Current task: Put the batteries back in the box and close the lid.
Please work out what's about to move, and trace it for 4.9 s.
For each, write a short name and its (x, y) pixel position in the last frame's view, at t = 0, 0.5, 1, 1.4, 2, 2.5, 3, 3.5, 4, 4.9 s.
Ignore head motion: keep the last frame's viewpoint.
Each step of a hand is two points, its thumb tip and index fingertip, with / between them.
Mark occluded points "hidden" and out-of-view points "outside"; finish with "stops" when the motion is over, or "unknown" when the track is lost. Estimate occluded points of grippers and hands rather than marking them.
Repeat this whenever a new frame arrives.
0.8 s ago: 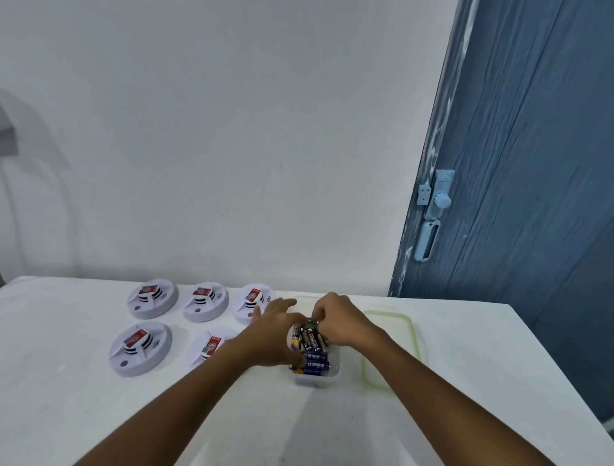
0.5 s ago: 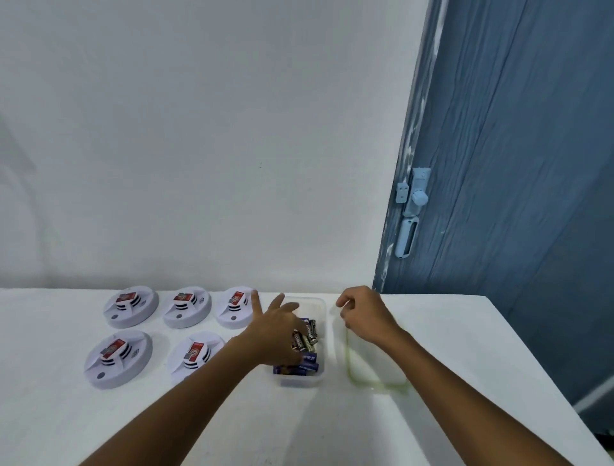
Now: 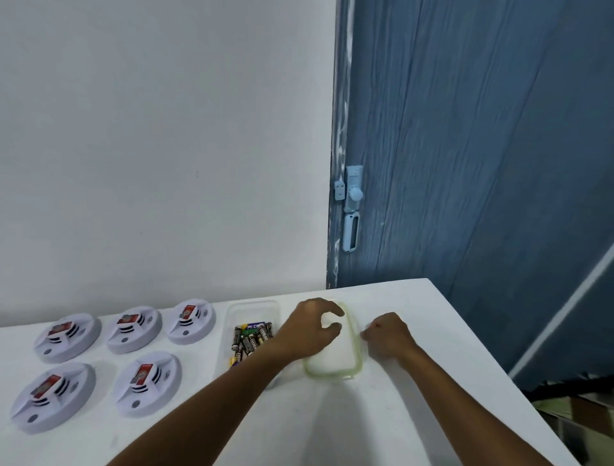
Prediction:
clear plastic lid with green rim: (333, 344) (331, 282) (271, 307) (249, 339) (253, 339) (254, 337) (255, 339) (249, 340) (252, 341) (272, 327)
clear plastic box of batteries: (249, 344) (249, 344) (249, 344) (249, 344) (249, 344) (249, 344) (251, 353) (243, 354) (247, 354) (270, 339)
left hand: (338, 323)/(343, 312) (328, 283)/(336, 282) (234, 299)/(240, 300) (214, 336)/(211, 332) (217, 334)/(219, 338) (219, 333)/(223, 336) (217, 332)/(212, 322) (243, 389)/(247, 341) (249, 387)/(248, 347) (262, 358)/(250, 310)
right hand: (362, 333)/(369, 340) (326, 294)/(322, 295) (297, 301)/(304, 298) (273, 331)/(286, 324) (275, 328)/(287, 326) (276, 328)/(287, 327) (278, 326)/(277, 304) (248, 400)/(254, 327) (247, 387)/(257, 335) (287, 356)/(291, 320)

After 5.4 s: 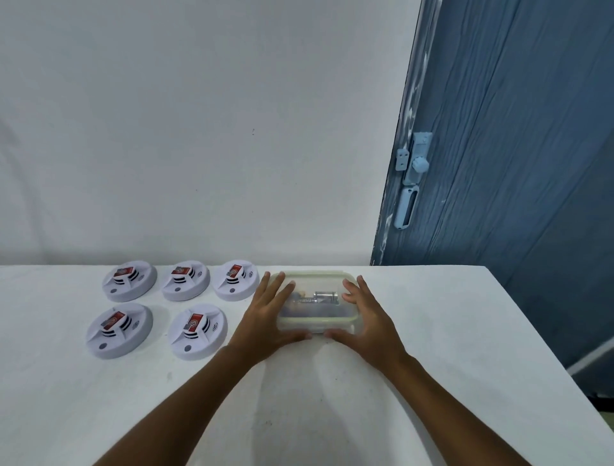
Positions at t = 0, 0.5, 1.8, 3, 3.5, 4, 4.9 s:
clear plastic lid with green rim: (318, 297) (316, 298) (322, 301) (324, 299) (313, 299) (310, 298) (295, 302)
clear plastic box of batteries: (318, 307) (316, 308) (323, 314) (325, 310) (314, 311) (310, 310) (295, 314)
left hand: (313, 328)/(293, 283) (311, 323)/(292, 287) (322, 315)/(308, 276) (338, 362)/(336, 316) (303, 325)/(296, 289) (308, 338)/(302, 279) (283, 295)/(267, 264)
right hand: (323, 334)/(341, 281) (325, 325)/(339, 291) (334, 347)/(335, 313) (313, 272)/(303, 260) (324, 311)/(339, 281) (317, 338)/(311, 278) (306, 300)/(315, 284)

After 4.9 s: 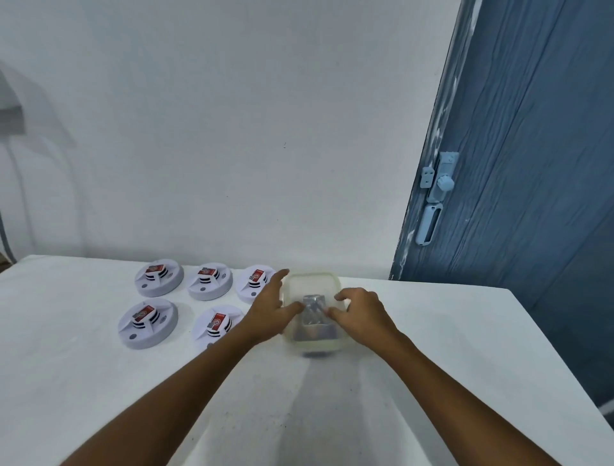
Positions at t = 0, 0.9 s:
left hand: (303, 302)/(289, 270) (290, 309)/(282, 303)
right hand: (325, 308)/(335, 293) (329, 307)/(327, 309)

